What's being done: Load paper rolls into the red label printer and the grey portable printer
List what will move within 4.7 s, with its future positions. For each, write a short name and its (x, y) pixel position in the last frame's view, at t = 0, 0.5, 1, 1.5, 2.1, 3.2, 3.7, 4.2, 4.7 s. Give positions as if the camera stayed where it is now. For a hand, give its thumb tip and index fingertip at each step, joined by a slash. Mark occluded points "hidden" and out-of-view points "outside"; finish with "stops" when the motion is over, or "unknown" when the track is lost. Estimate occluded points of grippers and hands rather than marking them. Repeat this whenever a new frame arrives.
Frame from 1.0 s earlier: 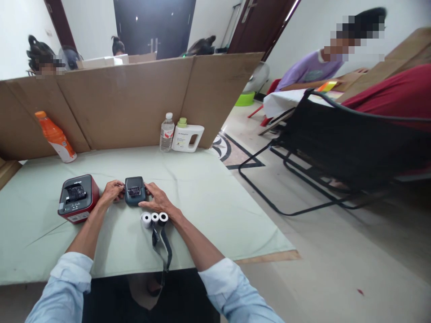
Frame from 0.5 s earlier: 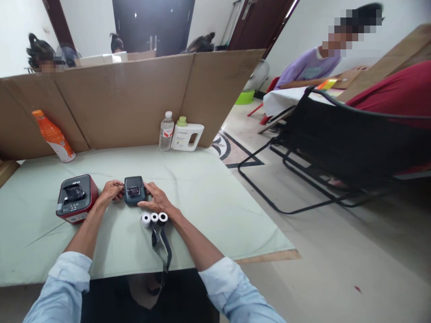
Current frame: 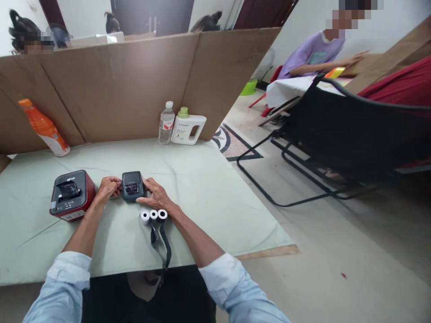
black roll with wide core: (131, 188) (131, 188) (131, 188) (131, 188) hidden (131, 183) (132, 175) (159, 182) (177, 196)
left hand: (123, 183)/(121, 184) (123, 184)/(121, 184) (123, 184)/(120, 184) (124, 186)/(122, 179) (126, 172)/(124, 169) (122, 187)/(130, 180) (126, 172)/(131, 174) (152, 180)/(156, 184) (165, 205)/(167, 191)
right hand: (136, 201)/(137, 179) (135, 200)/(136, 179) (135, 200)/(136, 179) (135, 199)/(136, 177) (135, 198)/(137, 178) (136, 197)/(137, 178) (136, 194)/(137, 178) (154, 184)/(153, 183) (171, 197)/(171, 201)

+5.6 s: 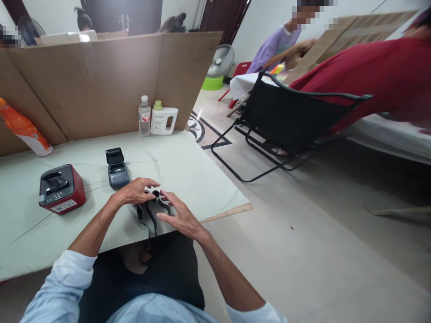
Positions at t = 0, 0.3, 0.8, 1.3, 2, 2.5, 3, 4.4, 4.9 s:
white paper roll with long grey tail: (131, 199) (131, 199) (130, 200) (111, 200) (110, 203) stops
white paper roll with short black tail: (139, 196) (139, 196) (139, 196) (139, 196) (133, 193) (127, 179) (121, 183) (115, 170) (114, 172)
left hand: (149, 196)/(158, 189) (128, 206)/(133, 194) (129, 206)/(131, 201) (110, 205)/(121, 194) (129, 196)/(140, 190) (118, 184)/(124, 178) (112, 187)/(120, 182) (109, 174)/(118, 170) (107, 172)/(112, 166)
right hand: (158, 214)/(158, 192) (157, 209)/(155, 191) (156, 207)/(155, 189) (157, 206)/(156, 190) (156, 199)/(155, 185) (131, 187)/(132, 173) (125, 192)/(124, 179) (119, 178)/(120, 180) (118, 178)/(118, 180)

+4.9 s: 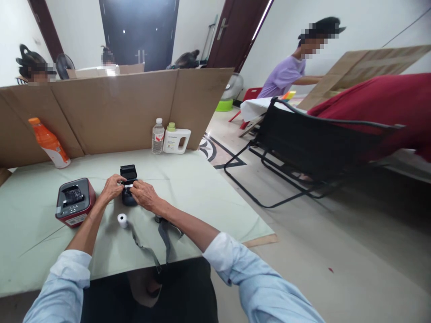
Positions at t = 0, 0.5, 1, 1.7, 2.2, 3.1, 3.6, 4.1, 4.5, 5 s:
left hand: (121, 186)/(126, 180) (121, 184)/(122, 170) (120, 194)/(127, 185) (128, 202)/(127, 186) (128, 202)/(127, 187) stops
right hand: (132, 193)/(132, 194) (132, 195)/(130, 196) (131, 197)/(131, 197) (140, 198)/(135, 185) (141, 198)/(135, 187) (143, 195)/(141, 188) stops

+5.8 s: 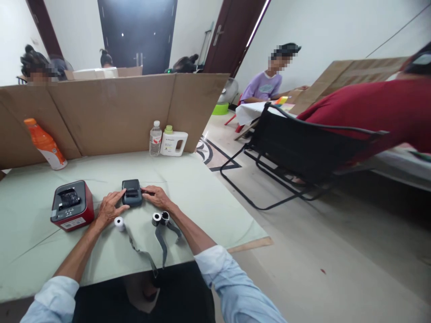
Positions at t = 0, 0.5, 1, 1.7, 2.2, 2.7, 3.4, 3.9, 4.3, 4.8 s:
white-ended roll with dark tail: (157, 217) (157, 217) (157, 217) (157, 217) (154, 220) hidden hidden hidden hidden (148, 226)
black roll with wide core: (166, 216) (166, 216) (166, 216) (166, 216) (162, 221) (163, 232) hidden hidden hidden (153, 237)
left hand: (127, 205)/(127, 189) (123, 205)/(124, 191) (120, 231)/(126, 220) (139, 218)/(150, 207) (151, 223)/(157, 219) (152, 233)/(169, 225) (161, 228)/(163, 232) (152, 239)/(155, 242) (151, 246)/(153, 249) (150, 227)/(158, 222)

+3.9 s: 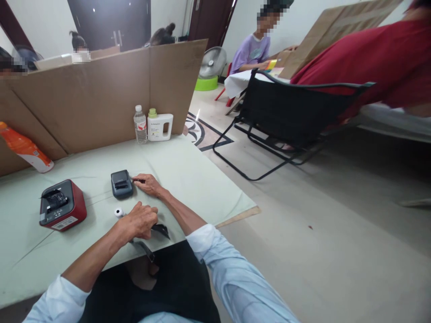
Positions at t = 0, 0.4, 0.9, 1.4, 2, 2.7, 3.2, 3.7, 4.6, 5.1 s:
grey portable printer: (122, 184) (122, 184) (123, 185) (122, 185) (124, 184) (141, 178) (139, 180) (141, 177) stops
red label printer: (63, 205) (63, 205) (63, 205) (63, 205) (63, 205) (63, 205) (63, 205) (62, 212) (110, 188) (111, 188)
left hand: (144, 229)/(148, 231) (143, 236)/(145, 237) (140, 218)/(147, 212) (120, 200)/(116, 191) (123, 198)/(120, 192) (135, 192)/(135, 188) (44, 209)/(36, 200) (59, 222)/(59, 216) (113, 202)/(105, 187) (112, 201)/(103, 186)
right hand: (135, 183)/(130, 181) (135, 183)/(130, 181) (134, 185)/(130, 184) (134, 187)/(129, 185) (135, 185)/(130, 186) (151, 176)/(148, 179) (140, 173)/(135, 173) (69, 225)/(65, 213) (121, 196)/(114, 183) (124, 197)/(119, 185)

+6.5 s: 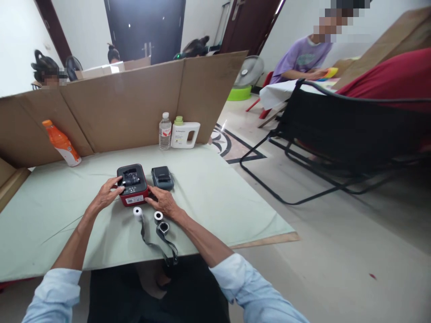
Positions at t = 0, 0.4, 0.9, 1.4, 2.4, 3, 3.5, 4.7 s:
black paper roll: hidden hidden hidden hidden (132, 186) (133, 184) (128, 173) (191, 226)
left hand: (123, 187)/(123, 178) (120, 186)/(121, 177) (121, 188)/(119, 175) (121, 190)/(123, 178) (119, 188)/(121, 177) (127, 182)/(129, 183) (130, 182)/(130, 179) (167, 214)/(178, 216)
right hand: (145, 199)/(144, 186) (146, 198)/(144, 185) (145, 199)/(144, 183) (145, 199)/(144, 182) (143, 199)/(142, 183) (137, 188)/(133, 174) (129, 169)/(125, 170) (193, 232)/(188, 227)

